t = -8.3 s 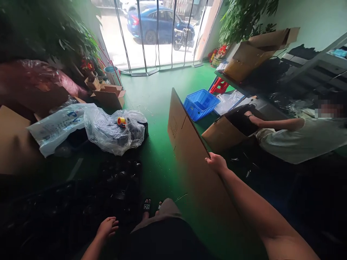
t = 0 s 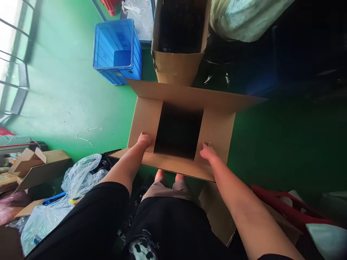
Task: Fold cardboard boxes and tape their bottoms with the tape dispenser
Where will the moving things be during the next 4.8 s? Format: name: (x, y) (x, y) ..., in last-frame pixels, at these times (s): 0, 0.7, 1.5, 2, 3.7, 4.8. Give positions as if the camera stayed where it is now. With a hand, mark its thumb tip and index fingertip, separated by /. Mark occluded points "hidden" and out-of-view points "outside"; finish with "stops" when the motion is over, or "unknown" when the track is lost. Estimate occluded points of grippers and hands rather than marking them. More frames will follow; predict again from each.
left hand: (154, 146)/(153, 143) (154, 144)/(155, 130) (137, 161)/(139, 159) (141, 149)/(139, 150) (165, 145)/(161, 136) (141, 119)/(134, 122)
right hand: (202, 153)/(205, 143) (207, 156)/(207, 142) (219, 179)/(219, 170) (213, 167)/(215, 166) unknown

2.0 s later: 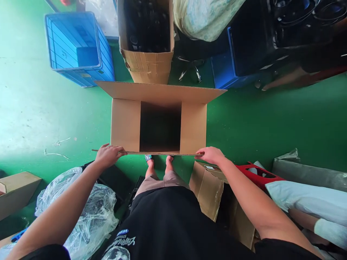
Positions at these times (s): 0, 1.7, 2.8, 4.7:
large brown cardboard box: (160, 123) (163, 129) (162, 125) (147, 128)
left hand: (125, 153)/(124, 154) (149, 145)/(145, 136) (120, 123)/(114, 126) unknown

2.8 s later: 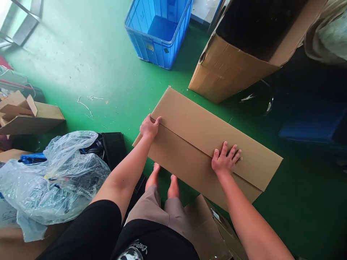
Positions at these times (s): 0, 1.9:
large brown cardboard box: (205, 148) (182, 138)
right hand: (216, 151)/(226, 143) (251, 182)/(258, 188)

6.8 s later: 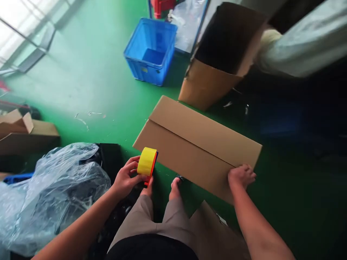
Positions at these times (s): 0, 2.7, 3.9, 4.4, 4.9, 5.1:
large brown cardboard box: (196, 147) (199, 145) (180, 140) (180, 140) (181, 139) (179, 138)
tape dispenser with yellow tape: (147, 163) (229, 152) (149, 115) (149, 115) (153, 110) (152, 110)
left hand: (147, 177)/(146, 173) (178, 138)/(179, 129) (184, 137)/(190, 128) stops
right hand: (241, 169)/(241, 163) (231, 154)/(233, 152) (142, 115)/(147, 112) (141, 116)/(147, 113) (146, 115)/(149, 111) (148, 113)/(150, 111)

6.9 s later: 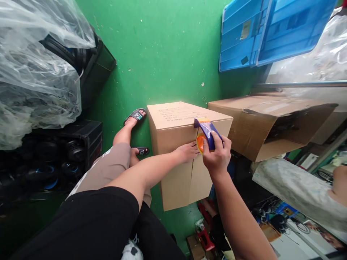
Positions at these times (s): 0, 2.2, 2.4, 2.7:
tape dispenser with yellow tape: (205, 138) (220, 116) (219, 122) (213, 128)
right hand: (204, 141)/(211, 133) (223, 109)/(211, 117) (225, 118)/(208, 120) (220, 125)/(208, 124)

